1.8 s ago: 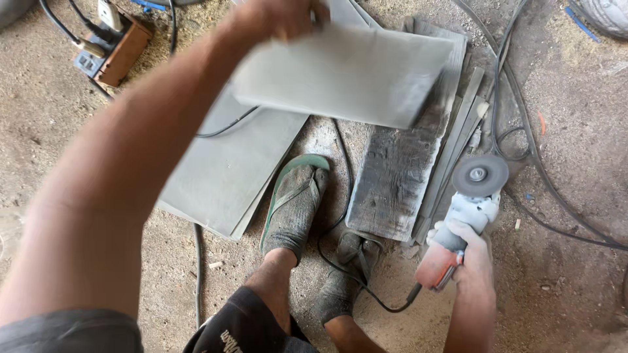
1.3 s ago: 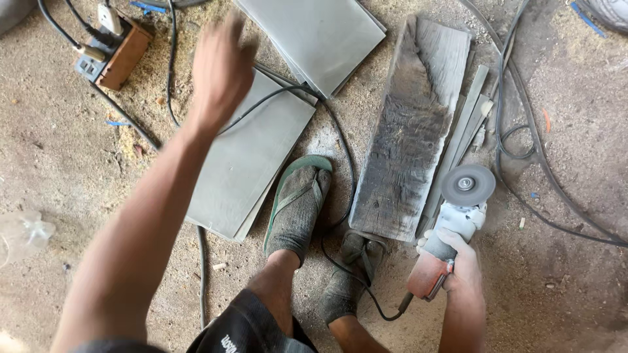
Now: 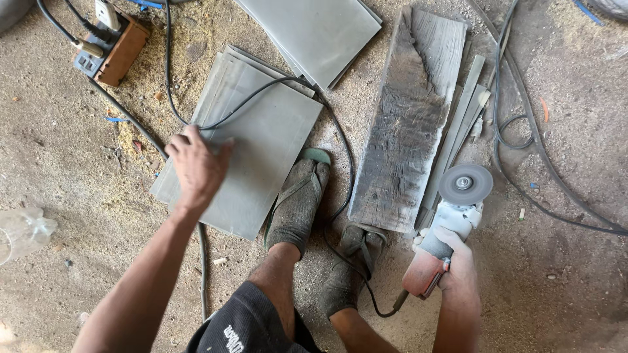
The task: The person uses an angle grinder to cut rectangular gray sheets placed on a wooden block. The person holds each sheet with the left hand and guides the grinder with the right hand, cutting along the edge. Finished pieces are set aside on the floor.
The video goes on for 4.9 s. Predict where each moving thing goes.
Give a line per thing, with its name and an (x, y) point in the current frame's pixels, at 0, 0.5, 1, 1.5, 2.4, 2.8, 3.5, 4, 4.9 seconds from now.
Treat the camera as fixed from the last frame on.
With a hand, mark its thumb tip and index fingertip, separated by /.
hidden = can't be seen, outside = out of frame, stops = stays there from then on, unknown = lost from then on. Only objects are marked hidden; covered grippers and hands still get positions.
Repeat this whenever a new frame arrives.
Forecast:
angle grinder: (446, 232) (451, 238) (467, 256) (455, 280) (449, 294) (446, 293) (448, 283) (451, 276) (459, 260)
rectangular gray sheet: (238, 149) (123, 241) (421, 120) (429, 137) (424, 150) stops
left hand: (230, 144)/(195, 133) (303, 218)/(296, 216) (379, 107)/(373, 99) (387, 173)/(396, 102) (388, 178)/(406, 109) stops
right hand: (441, 231)/(436, 224) (446, 236)/(438, 231) (459, 257)/(459, 246) (438, 285)/(445, 273) (430, 300)/(441, 285) (428, 298)/(441, 283) (431, 288)/(442, 274) (435, 281)/(442, 268) (441, 265)/(446, 253)

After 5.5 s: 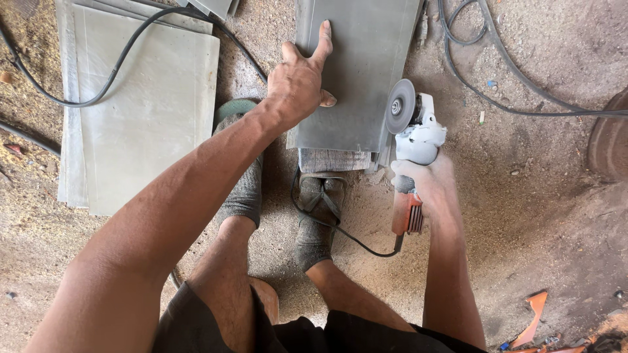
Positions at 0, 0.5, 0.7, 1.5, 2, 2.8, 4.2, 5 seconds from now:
angle grinder: (415, 156) (416, 145) (417, 141) (420, 121) (422, 109) (426, 93) (433, 55) (442, 25)
left hand: (333, 105)/(329, 21) (333, 107)/(329, 23) (332, 108)/(328, 25) (333, 111)/(329, 27) (332, 113)/(328, 31) (333, 115)/(329, 35) (331, 119)/(329, 41) (330, 120)/(326, 44)
right hand: (397, 166)/(401, 154) (400, 155)/(405, 141) (400, 150)/(407, 135) (403, 131)/(408, 117) (406, 119)/(411, 105) (409, 103)/(414, 92) (416, 62)/(419, 58) (423, 33)/(426, 27)

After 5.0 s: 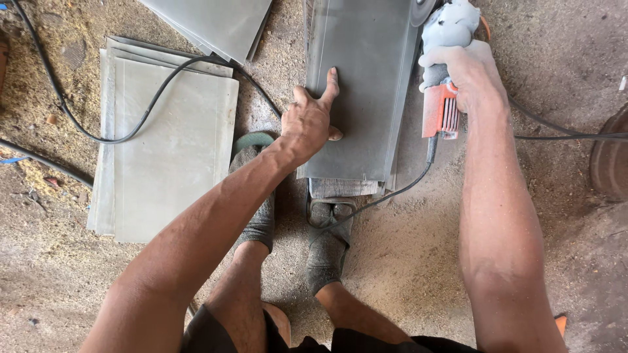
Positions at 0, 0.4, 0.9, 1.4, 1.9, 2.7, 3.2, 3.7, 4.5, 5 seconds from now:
angle grinder: (444, 51) (443, 60) (423, 143) (425, 158) (422, 180) (414, 207) (410, 224) (410, 236) (435, 129) (438, 113)
rectangular gray sheet: (360, 83) (358, 84) (360, 96) (363, 95) (363, 96) stops
left hand: (340, 139)/(336, 69) (341, 139)/(336, 69) (339, 145)/(338, 76) (341, 147)/(337, 78) (343, 146)/(339, 78) (343, 149)/(339, 83) (342, 151)/(340, 84) (341, 149)/(338, 82) (341, 156)/(340, 91) (344, 154)/(342, 91)
right hand: (427, 58)/(429, 53) (424, 68)/(424, 61) (407, 148)/(410, 135) (409, 167)/(413, 155) (406, 188)/(410, 176) (399, 214)/(404, 202) (395, 231)/(404, 219) (393, 246)/(401, 231) (417, 138)/(423, 121) (422, 122)/(424, 109)

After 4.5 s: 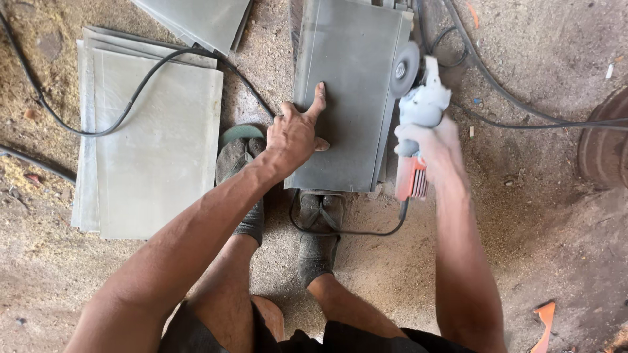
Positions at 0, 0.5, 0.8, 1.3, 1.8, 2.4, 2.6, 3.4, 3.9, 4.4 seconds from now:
angle grinder: (417, 121) (420, 105) (421, 93) (427, 70) (435, 133) (431, 173) (420, 173) (408, 187) (410, 186) (413, 182)
rectangular gray sheet: (347, 97) (348, 95) (347, 95) (345, 96) (322, 84) (305, 20) (303, 18) (344, 46) (347, 47) (349, 47)
left hand: (327, 150)/(325, 85) (330, 148)/(326, 85) (329, 150)/(326, 86) (328, 149)/(326, 85) (293, 87)/(298, 63) (293, 36)/outside (302, 78)/(263, 1) (325, 104)/(322, 27) (330, 105)/(327, 27) (332, 110)/(352, 39)
right hand: (400, 130)/(405, 113) (404, 114)/(406, 101) (405, 103)/(407, 93) (411, 79)/(413, 71) (423, 134)/(424, 126) (423, 173)/(421, 166) (410, 175)/(409, 167) (392, 196)/(398, 182) (395, 195)/(404, 178) (397, 191)/(405, 175)

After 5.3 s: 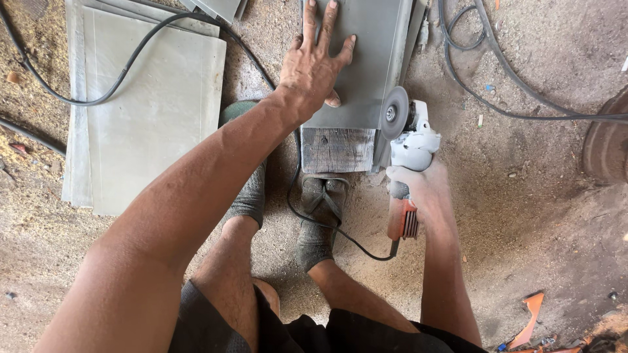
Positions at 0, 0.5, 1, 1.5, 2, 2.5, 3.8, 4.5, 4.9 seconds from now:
angle grinder: (409, 164) (413, 153) (415, 142) (418, 128) (422, 116) (424, 102) (433, 51) (430, 55) (435, 48)
rectangular gray sheet: (353, 46) (356, 45) (357, 45) (357, 45) (359, 44) (357, 41) (354, 33) (351, 42) (351, 48)
left hand: (333, 106)/(355, 37) (335, 106)/(358, 37) (335, 107)/(358, 38) (334, 108)/(359, 40) (333, 108)/(359, 40) (332, 108)/(358, 42) (334, 112)/(355, 45) (326, 129)/(349, 68) (327, 136)/(350, 78)
right hand: (392, 172)/(398, 159) (395, 164)/(400, 150) (398, 151)/(403, 137) (401, 140)/(406, 126) (405, 126)/(409, 114) (407, 113)/(411, 98) (414, 62)/(418, 53) (412, 67)/(416, 56) (415, 60)/(418, 51)

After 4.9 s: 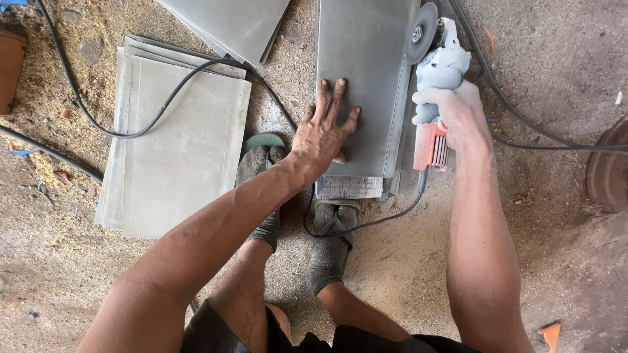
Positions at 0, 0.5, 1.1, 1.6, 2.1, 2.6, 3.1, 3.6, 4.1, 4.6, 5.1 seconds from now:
angle grinder: (438, 85) (439, 67) (442, 47) (440, 52) (429, 116) (420, 157) (416, 162) (416, 188) (416, 198) (413, 213) (414, 206)
right hand: (420, 95)/(422, 87) (421, 77)/(423, 72) (423, 56)/(426, 53) (422, 66)/(422, 61) (411, 128)/(413, 114) (402, 165)/(406, 149) (399, 169)/(404, 153) (402, 194)/(403, 184) (399, 206)/(403, 196) (398, 221)/(402, 212) (398, 214)/(402, 203)

